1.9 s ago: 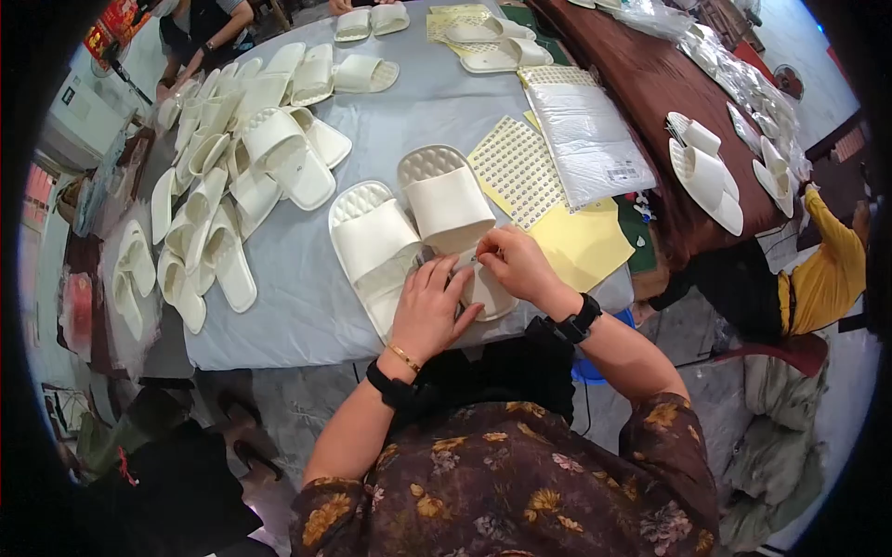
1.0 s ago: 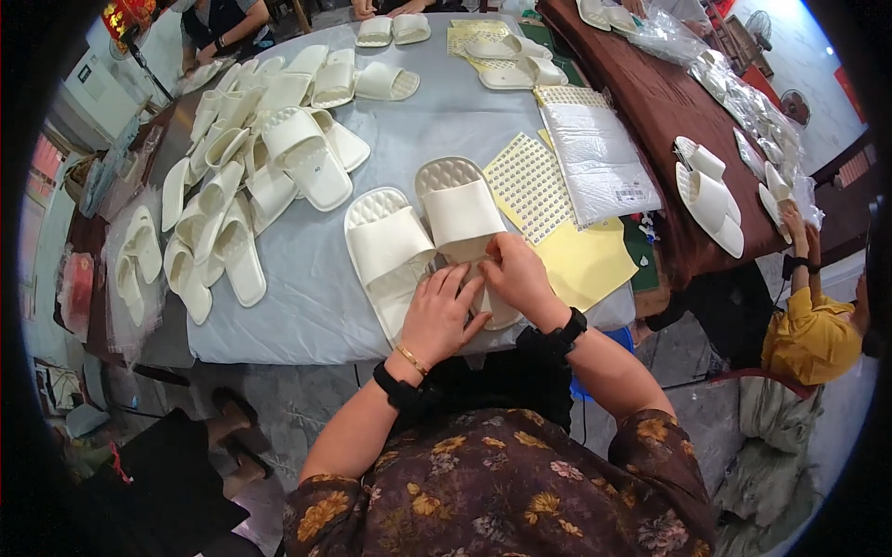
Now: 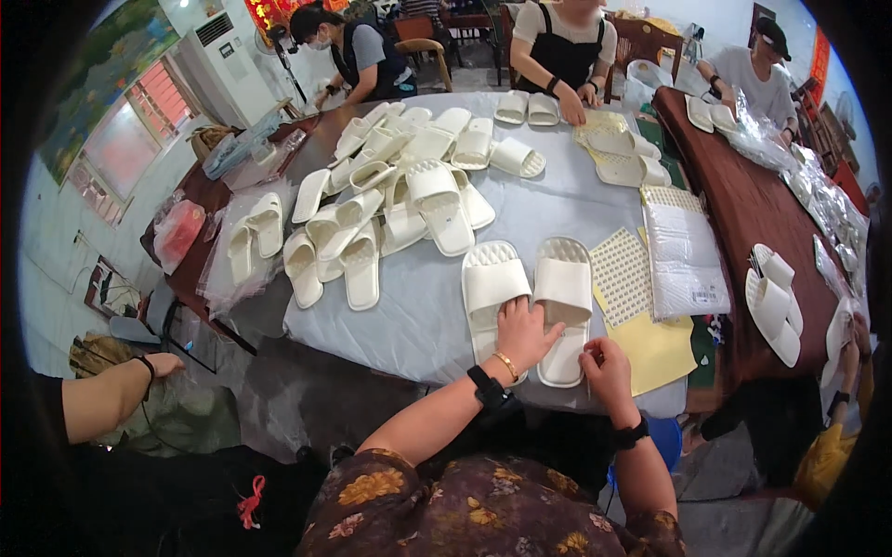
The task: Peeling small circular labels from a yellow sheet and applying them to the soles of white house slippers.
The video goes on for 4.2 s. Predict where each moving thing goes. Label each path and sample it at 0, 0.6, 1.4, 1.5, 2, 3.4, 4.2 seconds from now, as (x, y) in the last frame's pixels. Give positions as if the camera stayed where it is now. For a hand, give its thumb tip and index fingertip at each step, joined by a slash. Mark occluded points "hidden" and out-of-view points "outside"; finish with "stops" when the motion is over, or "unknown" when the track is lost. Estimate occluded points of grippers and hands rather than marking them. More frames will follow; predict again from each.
pair of white slippers: (527, 306) (400, 205) (356, 169) stops
pair of white slippers: (774, 304) (774, 304) (763, 286) (764, 283) (690, 258) (529, 298) (536, 317)
left hand: (560, 326)/(538, 308) (420, 204)/(399, 197) (478, 367)/(472, 343) (488, 368)/(482, 343) (512, 362)/(502, 334) (516, 375)/(521, 343) (529, 367)/(539, 342)
right hand: (582, 357)/(588, 351) (582, 355)/(585, 351) (780, 292)/(778, 280) (780, 290)/(777, 278) (721, 268)/(717, 255) (555, 299)/(560, 299) (575, 372)/(586, 345)

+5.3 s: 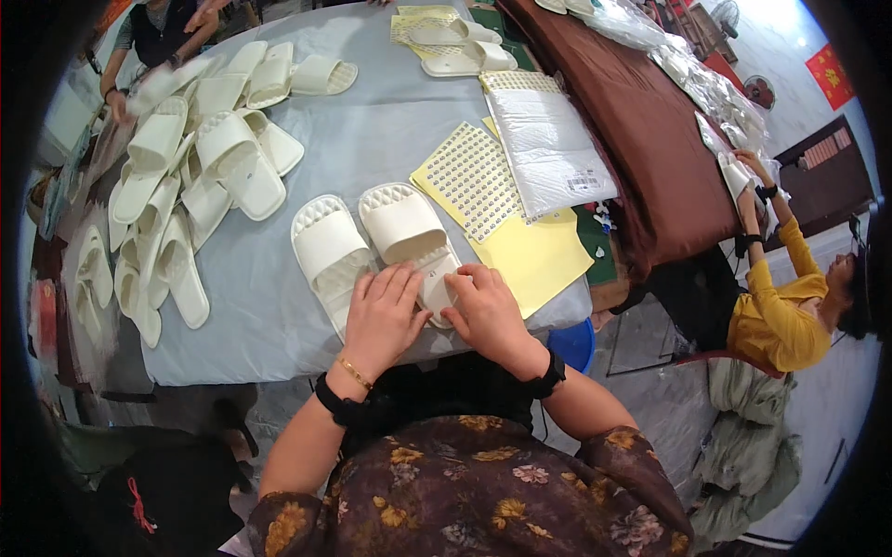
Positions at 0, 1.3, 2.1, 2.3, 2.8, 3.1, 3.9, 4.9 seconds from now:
yellow sheet of round labels: (468, 178) (468, 178) (475, 165) (476, 164) (473, 159) (472, 158) (474, 163) (484, 169)
right hand: (449, 311)/(452, 281) (523, 237)/(524, 225) (510, 233)/(499, 214) (505, 227)/(499, 206) (457, 209)/(448, 197) (452, 207)/(446, 195) (449, 212)/(437, 194) (468, 215)/(466, 214)

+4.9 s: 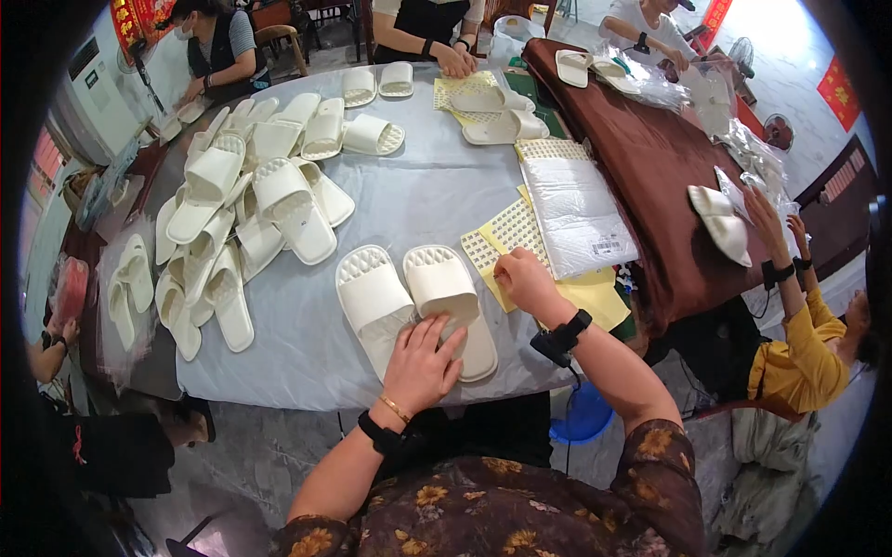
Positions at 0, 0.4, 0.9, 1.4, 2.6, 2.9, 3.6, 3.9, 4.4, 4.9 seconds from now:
pair of white slippers: (415, 308) (415, 308) (416, 307) (415, 307) (413, 305) (420, 311) (290, 190) (308, 198) stops
pair of white slippers: (719, 223) (719, 223) (719, 223) (719, 223) (719, 223) (719, 223) (719, 223) (719, 223) (719, 223) (681, 214)
right hand: (502, 276)/(499, 275) (500, 276)/(500, 273) (502, 279)/(501, 274) (478, 326)/(482, 322) (480, 312)/(485, 307) (540, 312)/(539, 309) (538, 315)/(538, 313) (546, 310)/(544, 308) (683, 267)/(688, 261) (686, 220)/(696, 208)

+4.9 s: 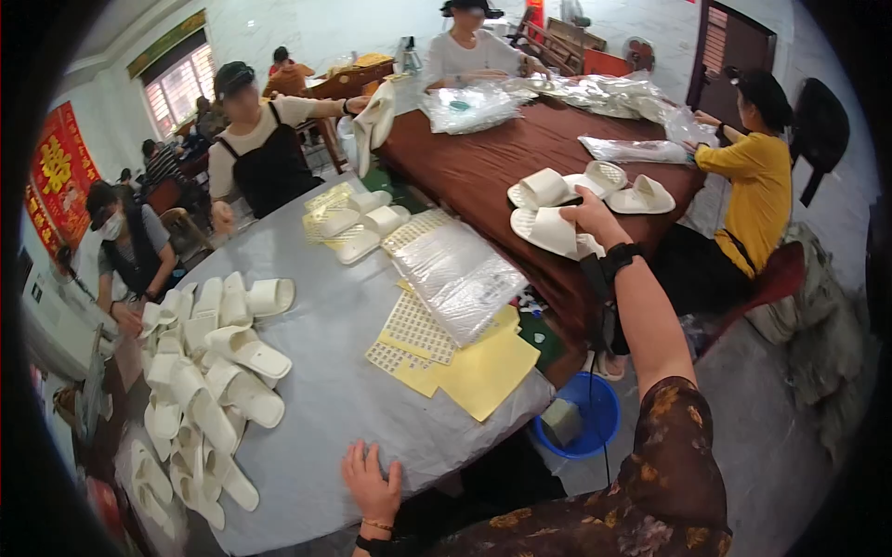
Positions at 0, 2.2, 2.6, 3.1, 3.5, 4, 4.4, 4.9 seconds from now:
pair of white slippers: (553, 213) (350, 423) (344, 415) (347, 419) stops
left hand: (396, 465)/(373, 449) (345, 467)/(323, 442) (404, 438)/(388, 414) (407, 450)/(385, 422) (414, 443)/(394, 417) (407, 434)/(395, 416) (405, 430)/(395, 424) (403, 428)/(397, 421)
right hand: (564, 213)/(572, 194) (418, 442)/(414, 406) (418, 438)/(413, 406) (432, 427)/(424, 411) stops

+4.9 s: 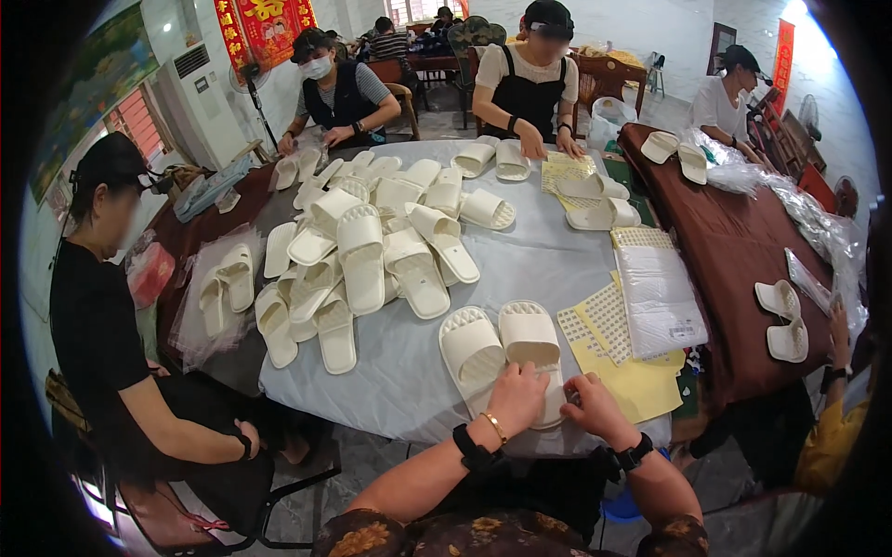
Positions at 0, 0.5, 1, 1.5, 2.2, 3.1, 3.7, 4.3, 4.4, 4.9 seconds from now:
left hand: (538, 393)/(538, 384) (538, 394)/(539, 383) (538, 393)/(538, 384) (535, 395)/(536, 386) (528, 390)/(528, 386) (531, 402)/(532, 362) (532, 403)/(532, 363) (532, 402)/(532, 364) (532, 402)/(532, 365) (515, 381)/(509, 367)

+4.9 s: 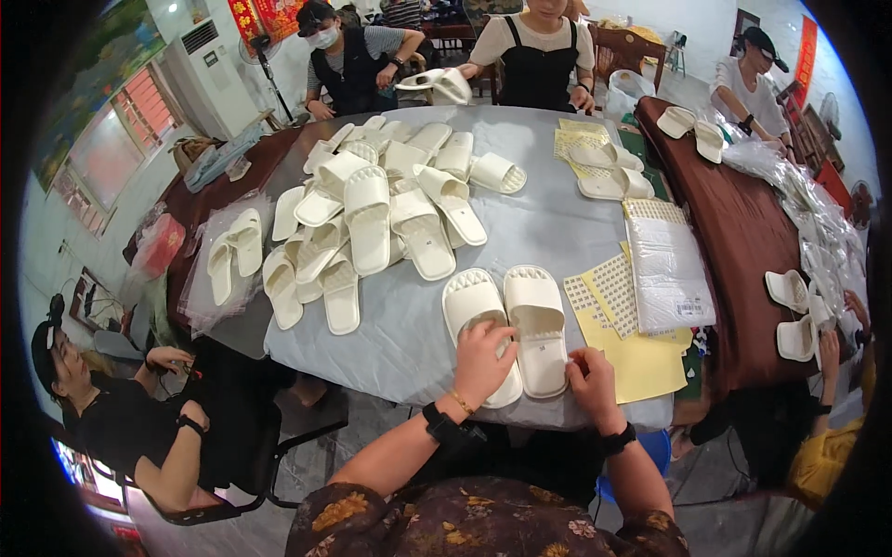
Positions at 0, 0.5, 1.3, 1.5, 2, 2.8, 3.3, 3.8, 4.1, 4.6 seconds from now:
pair of white slippers: (505, 331) (486, 317) (398, 171) stops
left hand: (517, 348)/(512, 334) (517, 319)/(488, 306) (472, 332)/(465, 305) (475, 347)/(470, 319) (480, 350)/(475, 327) (489, 352)/(481, 329) (498, 347)/(489, 326) (500, 347)/(489, 326) (493, 341)/(484, 320) (486, 337)/(479, 317)
right hand: (569, 365)/(572, 356) (571, 367)/(571, 360) (573, 361)/(571, 356) (653, 349)/(650, 343) (682, 348)/(684, 344) (665, 339)/(668, 329) (663, 344)/(667, 331) (658, 341)/(667, 327) (656, 336)/(665, 324) (647, 335)/(657, 321)

